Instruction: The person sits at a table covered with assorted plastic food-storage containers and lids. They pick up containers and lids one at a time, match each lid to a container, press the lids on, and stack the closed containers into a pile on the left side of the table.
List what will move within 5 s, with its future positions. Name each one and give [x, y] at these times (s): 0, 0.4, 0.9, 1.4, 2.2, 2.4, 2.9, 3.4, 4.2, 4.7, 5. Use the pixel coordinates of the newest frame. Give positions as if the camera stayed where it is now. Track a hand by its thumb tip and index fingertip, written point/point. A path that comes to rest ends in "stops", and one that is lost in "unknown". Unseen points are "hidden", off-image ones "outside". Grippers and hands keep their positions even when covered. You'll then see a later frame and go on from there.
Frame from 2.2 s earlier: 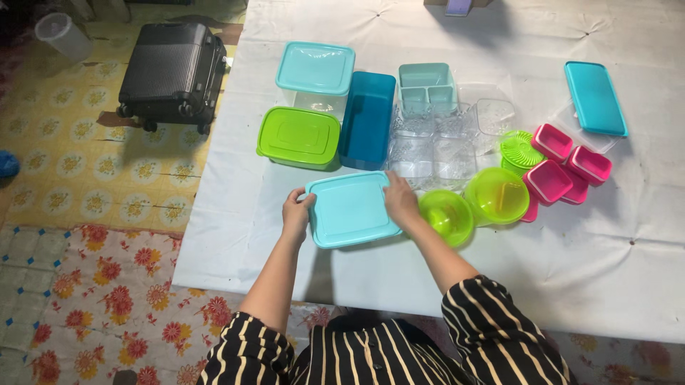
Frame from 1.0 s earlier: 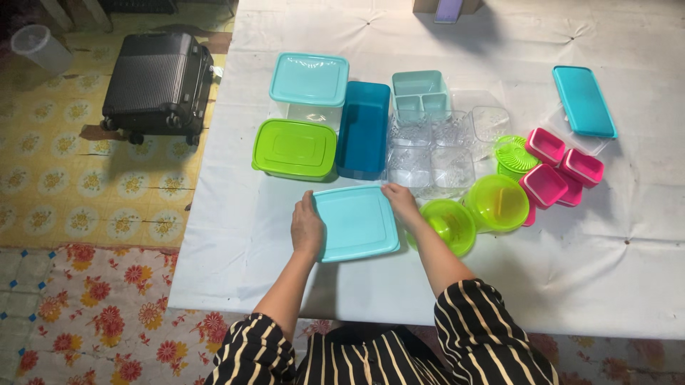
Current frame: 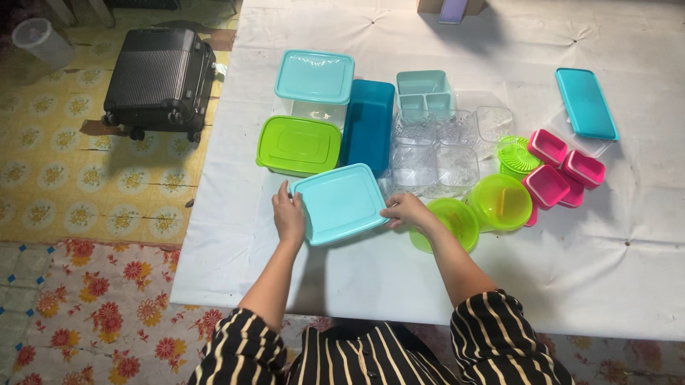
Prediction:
clear tub with light blue lid: [339, 204] [337, 206] [338, 209] [336, 208] [339, 207] [345, 211] [360, 172] [346, 79] [303, 34] [304, 46] [306, 35]
clear tub with light blue lid: [317, 87] [317, 87] [317, 87] [317, 87] [317, 87] [317, 87] [317, 87] [317, 87] [317, 87] [304, 94] [309, 87]
left hand: [296, 194]/[286, 181] [295, 200]/[284, 186] [296, 203]/[285, 188] [296, 204]/[281, 190] [301, 206]/[291, 194] [308, 219]/[301, 209] [293, 182]/[303, 177] [287, 170]/[292, 165] [276, 133]/[280, 127] [276, 120]/[265, 100] [287, 117]/[277, 95]
right hand: [383, 213]/[384, 211] [378, 210]/[382, 210] [377, 212]/[377, 214] [379, 210]/[381, 212] [383, 210]/[387, 213] [386, 213]/[388, 207] [398, 180]/[399, 177] [383, 104]/[383, 104] [354, 59]/[356, 60] [346, 111]/[351, 112] [348, 102]/[354, 100]

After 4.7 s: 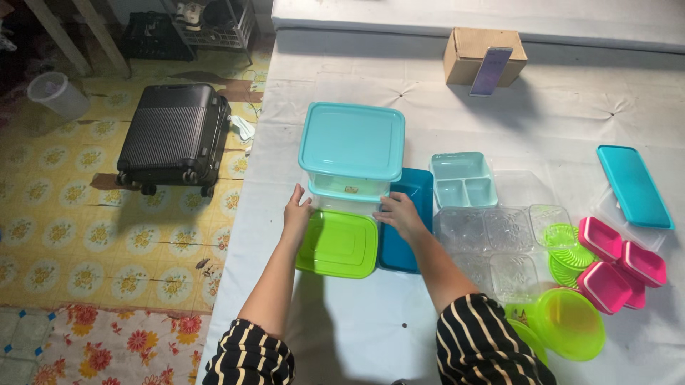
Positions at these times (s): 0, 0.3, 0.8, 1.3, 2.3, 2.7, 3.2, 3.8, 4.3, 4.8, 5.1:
clear tub with light blue lid: [352, 151] [354, 139] [359, 114] [353, 108] stops
clear tub with light blue lid: [347, 194] [351, 185] [356, 165] [353, 148] stops
container with lime green lid: [337, 244] [337, 244] [337, 244] [333, 243] [340, 217] [354, 204] stops
dark teal rectangular container: [406, 221] [406, 221] [406, 221] [408, 226] [403, 215] [408, 213] [385, 245] [374, 261] [375, 263] [368, 267] [368, 267]
left hand: [309, 207]/[297, 183] [320, 203]/[309, 177] [323, 181]/[313, 154] [298, 219]/[293, 206] [298, 229]/[299, 223] [318, 220]/[315, 210] [302, 236]/[305, 228] [321, 277]/[320, 271] [359, 268]/[358, 250] [506, 281]/[510, 263] [577, 274]/[583, 259]
right hand: [384, 197]/[387, 194] [386, 186]/[390, 181] [389, 165]/[391, 161] [383, 210]/[383, 209] [399, 210]/[403, 209] [419, 210]/[415, 206] [392, 253]/[389, 244] [391, 299]/[386, 297] [431, 297]/[426, 286] [574, 288]/[571, 275] [649, 274]/[647, 263]

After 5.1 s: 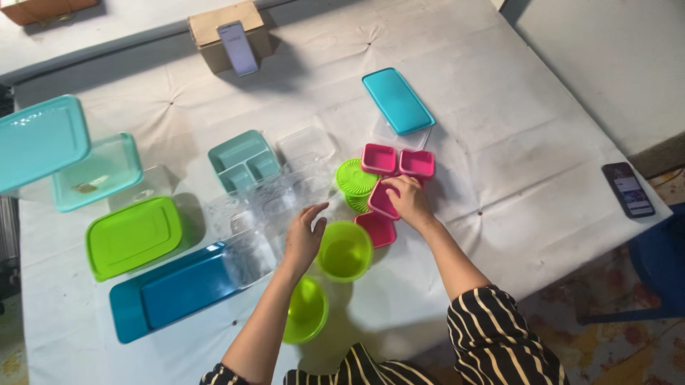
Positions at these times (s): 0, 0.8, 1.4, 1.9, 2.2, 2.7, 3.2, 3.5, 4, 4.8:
teal rectangular lid: [398, 102] [398, 102] [396, 105] [403, 102] [381, 126] [311, 190] [209, 272] [158, 304] [168, 303] [178, 304]
left hand: [324, 219]/[326, 204] [355, 164]/[358, 154] [348, 168]/[352, 157] [334, 183]/[336, 173] [308, 203]/[310, 192] [224, 231]/[224, 220] [137, 283]/[137, 270] [97, 325]/[93, 312] [120, 318]/[115, 308] [131, 324]/[127, 315]
right hand: [389, 191]/[385, 182] [390, 146]/[401, 126] [402, 139]/[404, 126] [420, 117]/[426, 113] [422, 135]/[423, 133] [364, 172]/[362, 169] [261, 232]/[258, 226] [222, 264]/[226, 239] [227, 281]/[219, 260] [243, 280]/[239, 256]

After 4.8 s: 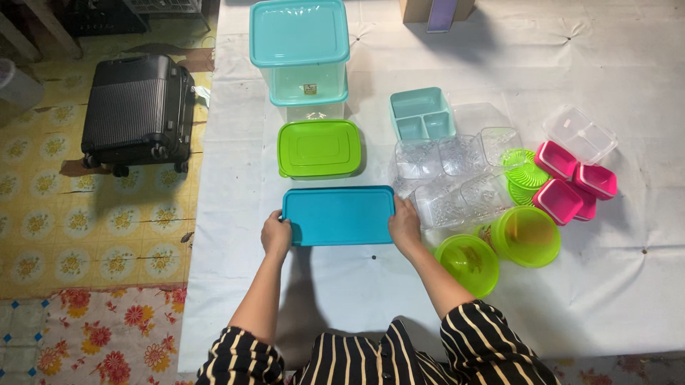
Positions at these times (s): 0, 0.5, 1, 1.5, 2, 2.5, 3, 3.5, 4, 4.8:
left hand: [287, 220]/[282, 210] [277, 215]/[276, 209] [282, 213]/[278, 206] [284, 212]/[279, 204] [287, 210]/[282, 205] [287, 208]/[282, 204] [291, 229]/[283, 228] [290, 235]/[285, 228] [286, 238]/[281, 226] [282, 196]/[283, 199]
right hand: [395, 217]/[396, 194] [387, 208]/[392, 192] [392, 208]/[390, 189] [371, 211]/[364, 188] [373, 213]/[364, 185] [373, 213]/[366, 185] [380, 203]/[392, 180] [380, 201]/[391, 182] [383, 198]/[388, 195] [384, 189]/[385, 190]

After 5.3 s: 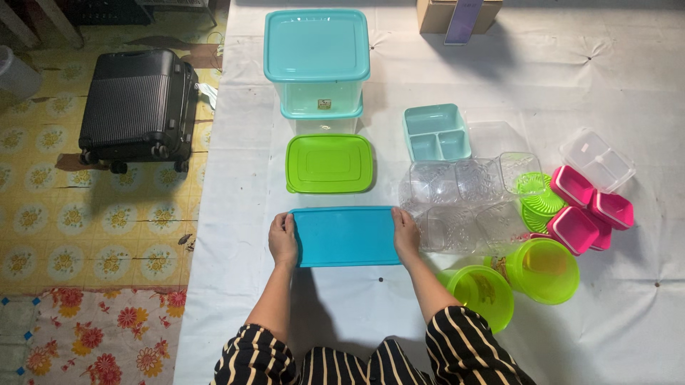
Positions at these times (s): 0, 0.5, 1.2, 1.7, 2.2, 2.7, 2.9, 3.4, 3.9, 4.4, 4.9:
container with lime green lid: [330, 165] [330, 165] [330, 165] [330, 165] [330, 165] [330, 165] [330, 165] [330, 165] [333, 165] [332, 158] [343, 195]
dark teal rectangular container: [345, 237] [341, 235] [333, 235] [332, 235] [333, 238] [334, 237] [332, 235] [337, 236] [337, 232] [338, 233] [341, 223]
teal rectangular lid: [345, 236] [341, 234] [333, 234] [333, 234] [334, 237] [335, 236] [332, 234] [337, 236] [337, 231] [338, 232] [341, 220]
left hand: [290, 215]/[290, 217] [296, 218]/[284, 206] [356, 251]/[337, 217] [355, 251]/[337, 217] [362, 274]/[365, 230] [361, 262]/[366, 230] [359, 261]/[365, 228] [284, 250]/[270, 236] [280, 241]/[279, 234] [281, 241]/[282, 232] [284, 229]/[284, 220]
right hand: [394, 210]/[394, 212] [387, 236]/[391, 231] [384, 246]/[387, 248] [384, 246]/[388, 248] [386, 248]/[387, 256] [386, 247]/[386, 255] [385, 244]/[383, 253] [391, 228]/[396, 225] [375, 179]/[381, 176] [374, 170]/[380, 170] [391, 202]/[394, 203]

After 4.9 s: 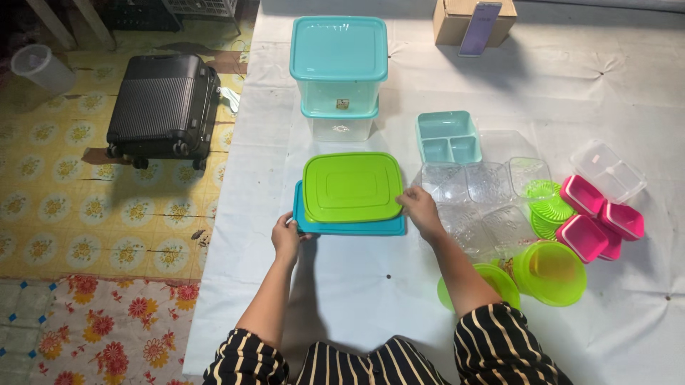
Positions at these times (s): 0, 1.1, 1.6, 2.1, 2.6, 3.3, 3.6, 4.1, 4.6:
container with lime green lid: [353, 187] [351, 190] [339, 157] [337, 152] stops
dark teal rectangular container: [349, 217] [345, 211] [336, 184] [335, 179] [335, 172] stops
teal rectangular lid: [349, 214] [345, 207] [336, 178] [336, 173] [336, 165] stops
left hand: [294, 221]/[294, 213] [296, 226]/[290, 213] [292, 198]/[280, 185] [293, 195]/[280, 183] [302, 210]/[300, 198] [406, 219]/[413, 210] [448, 215]/[453, 206] [460, 204]/[465, 194] [427, 148]/[427, 139]
right hand: [399, 198]/[401, 199] [402, 215]/[399, 205] [388, 193]/[388, 179] [390, 186]/[388, 173] [388, 195]/[388, 174] [500, 204]/[495, 193] [557, 208]/[548, 198] [555, 177]/[548, 170] [515, 141]/[506, 136]

